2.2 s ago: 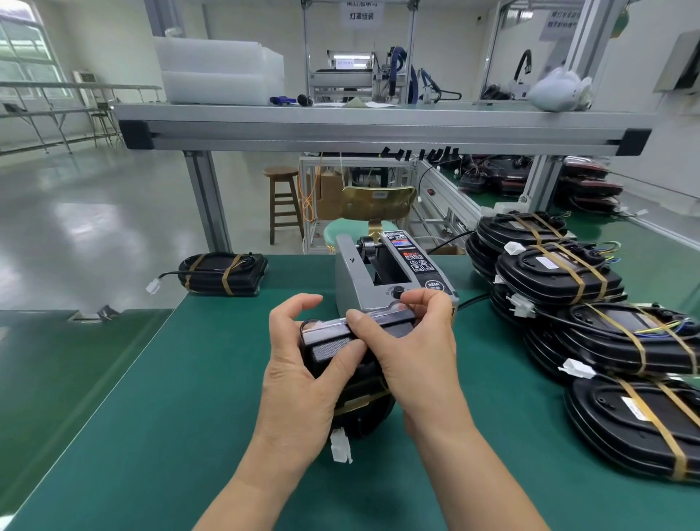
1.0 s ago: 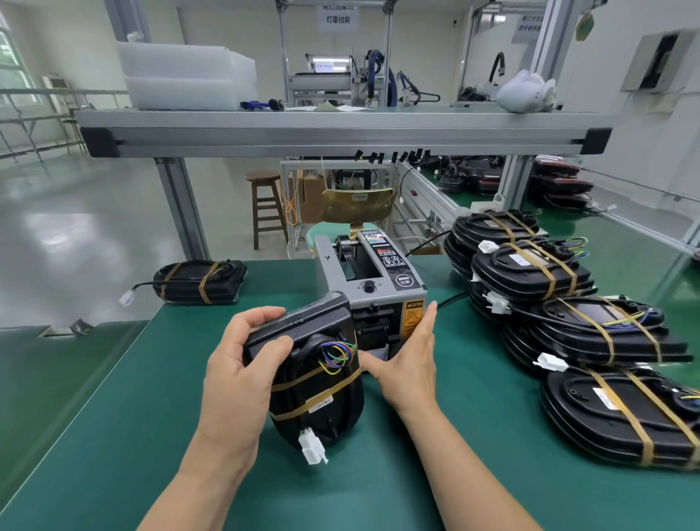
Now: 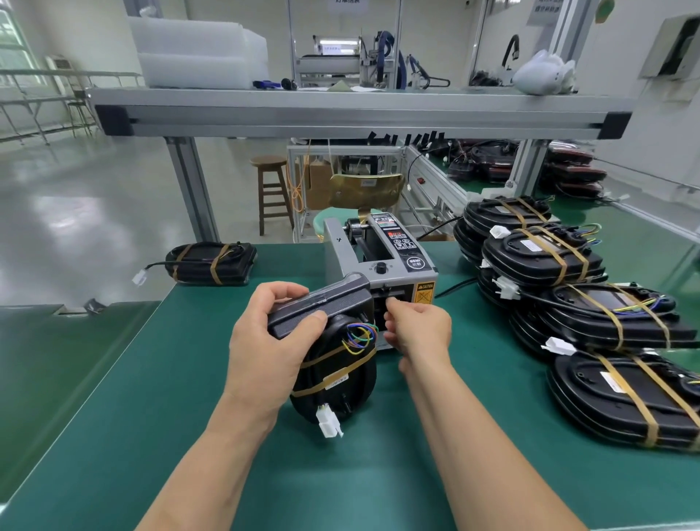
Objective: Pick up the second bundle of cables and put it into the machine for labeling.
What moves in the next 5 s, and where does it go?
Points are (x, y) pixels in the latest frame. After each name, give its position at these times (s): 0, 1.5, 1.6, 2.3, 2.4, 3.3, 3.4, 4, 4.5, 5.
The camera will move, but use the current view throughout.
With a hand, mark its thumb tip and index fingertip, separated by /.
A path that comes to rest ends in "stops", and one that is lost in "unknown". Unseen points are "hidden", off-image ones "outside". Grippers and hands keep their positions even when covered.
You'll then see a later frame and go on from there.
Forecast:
black oval lamp unit with cable and tan bands: (329, 353) (331, 367) (345, 355) (375, 364) (374, 363) (377, 360) (378, 360) (366, 369) (368, 365) (358, 365)
left hand: (323, 317)/(311, 295) (337, 364)/(321, 330) (348, 370)/(331, 332) (367, 381)/(343, 346) (367, 382)/(343, 346) (347, 384)/(340, 352) (348, 383)/(342, 351) (347, 384)/(346, 344) (326, 368)/(331, 334) (379, 367)/(361, 317)
right hand: (390, 305)/(388, 311) (346, 301)/(346, 303) (360, 298)/(359, 304) (354, 354)/(348, 360) (352, 355)/(348, 362) (348, 360)/(354, 372) (353, 355)/(364, 361) (389, 330)/(389, 318) (429, 333)/(403, 324) (406, 312)/(399, 306)

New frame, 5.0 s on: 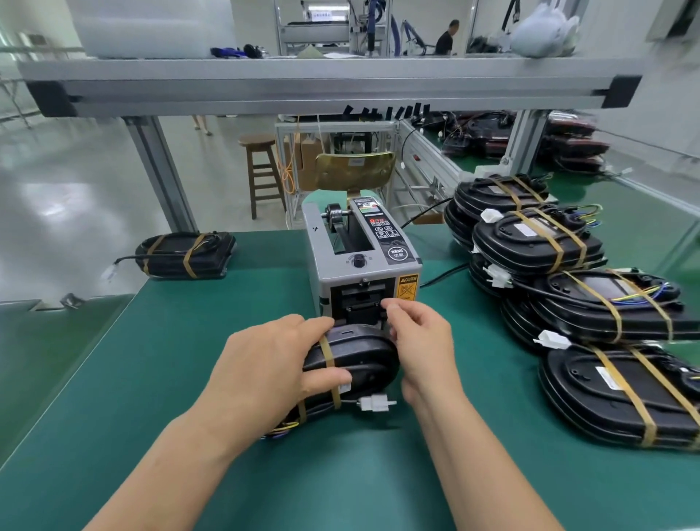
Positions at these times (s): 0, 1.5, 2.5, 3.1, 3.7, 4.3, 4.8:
black oval lamp unit with cable and tan bands: (331, 370) (321, 375) (323, 378) (324, 376) (322, 375) (305, 354) (293, 342)
left hand: (351, 375)/(337, 315) (337, 371)/(316, 346) (333, 375)/(332, 347) (334, 371)/(331, 346) (340, 370)/(309, 323) (333, 363)/(324, 287) (275, 369)/(285, 311)
right hand: (388, 306)/(381, 300) (346, 327)/(350, 319) (341, 336)/(334, 353) (348, 313)/(371, 324) (333, 321)/(363, 315) (348, 318)/(352, 299) (372, 297)/(373, 308)

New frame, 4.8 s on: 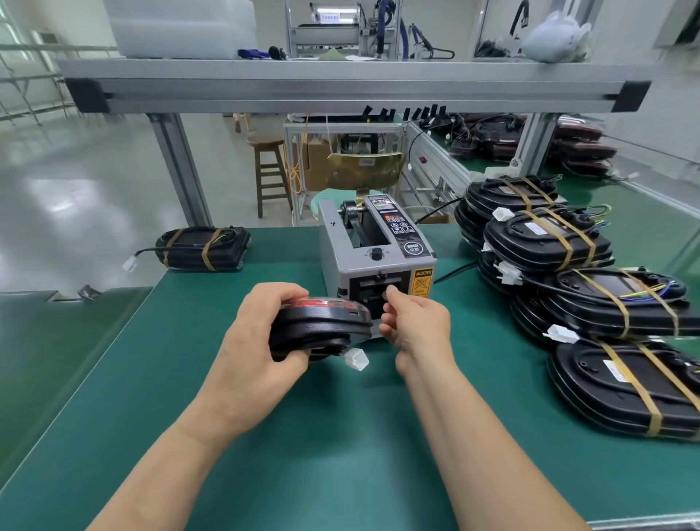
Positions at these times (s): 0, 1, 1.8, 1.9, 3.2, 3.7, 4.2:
black oval lamp unit with cable and tan bands: (317, 327) (315, 328) (312, 331) (313, 331) (308, 332) (318, 350) (335, 352)
left hand: (300, 352)/(311, 297) (319, 337)/(308, 298) (317, 340)/(315, 300) (316, 339)/(316, 299) (313, 348)/(292, 298) (300, 349)/(272, 306) (337, 385)/(321, 318)
right hand: (387, 290)/(388, 300) (345, 299)/(346, 301) (332, 301)/(331, 309) (333, 301)/(333, 309) (326, 297)/(344, 292) (358, 367)/(342, 319) (348, 364)/(336, 317)

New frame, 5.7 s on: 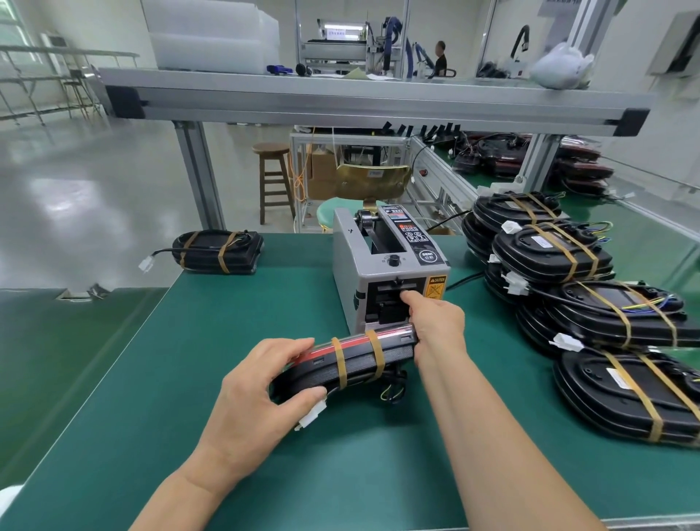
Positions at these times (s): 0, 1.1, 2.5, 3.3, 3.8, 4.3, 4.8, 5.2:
black oval lamp unit with cable and tan bands: (348, 365) (336, 364) (330, 362) (354, 345) (353, 347) (354, 352) (357, 345) (359, 348)
left hand: (321, 395)/(320, 348) (329, 382)/(306, 338) (324, 384)/(293, 339) (366, 362)/(344, 309) (377, 358)/(356, 325) (380, 364)/(360, 323) (359, 362)/(377, 328) (365, 360)/(381, 322)
right hand: (398, 295)/(403, 300) (336, 349)/(330, 362) (335, 332)/(357, 330) (378, 312)/(381, 314) (408, 291)/(405, 302) (398, 298)/(398, 298) (405, 312)/(405, 316) (396, 320)/(392, 324)

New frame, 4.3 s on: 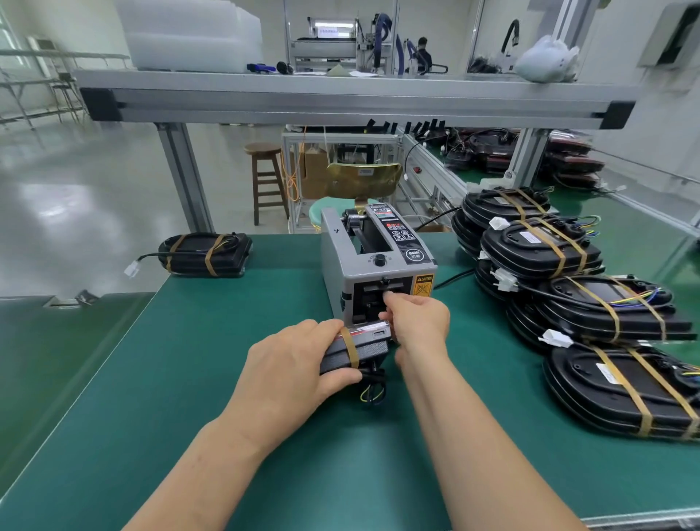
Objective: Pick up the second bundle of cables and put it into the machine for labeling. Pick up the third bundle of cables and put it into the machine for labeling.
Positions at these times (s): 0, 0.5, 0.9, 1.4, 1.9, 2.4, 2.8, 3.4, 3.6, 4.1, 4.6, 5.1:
black oval lamp unit with cable and tan bands: (339, 355) (343, 348) (342, 351) (340, 350) (339, 347) (336, 347) (335, 347) (321, 356) (298, 362) (238, 337) (203, 304) (198, 293)
left hand: (365, 367)/(346, 325) (345, 364)/(362, 329) (351, 363)/(366, 324) (350, 363)/(372, 319) (348, 361)/(373, 323) (347, 359)/(350, 326) (350, 358)/(342, 326) (318, 381)/(315, 325) (291, 378)/(287, 322) (196, 327)/(166, 316) (152, 284)/(135, 283) (149, 276)/(135, 278)
right hand: (385, 298)/(385, 298) (391, 312)/(390, 317) (381, 321)/(377, 325) (379, 323)/(377, 326) (391, 318)/(398, 323) (385, 300)/(380, 309) (382, 310)/(373, 312) (368, 311)/(357, 326) (330, 389)/(342, 324) (255, 318)/(286, 308) (208, 301)/(220, 288) (202, 292)/(229, 286)

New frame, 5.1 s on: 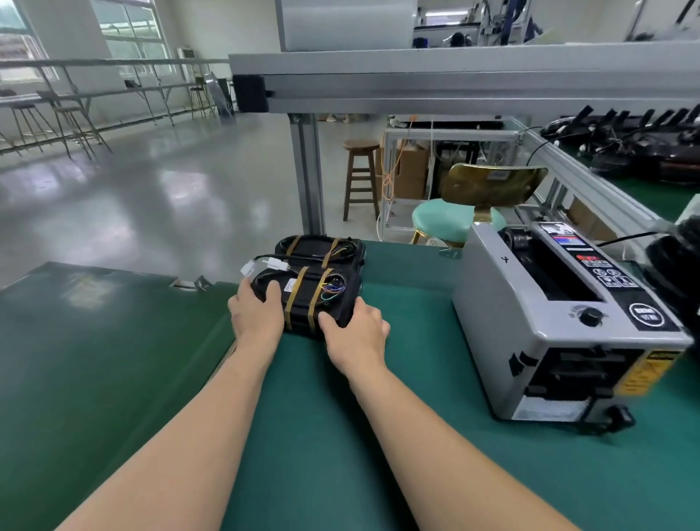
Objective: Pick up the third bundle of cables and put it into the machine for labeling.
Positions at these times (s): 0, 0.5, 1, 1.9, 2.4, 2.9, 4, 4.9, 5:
black oval lamp unit with cable and tan bands: (304, 298) (291, 291) stops
black oval lamp unit with cable and tan bands: outside outside outside outside outside outside (606, 508) (525, 440) (525, 442)
left hand: (270, 283)/(254, 281) (443, 246)/(446, 233) outside outside outside outside (577, 395)/(544, 355) (487, 352)/(472, 330) (487, 368)/(477, 338)
right hand: (323, 310)/(347, 304) (480, 298)/(459, 259) outside outside outside outside (646, 494)/(601, 335) (610, 391)/(604, 396) (615, 388)/(609, 393)

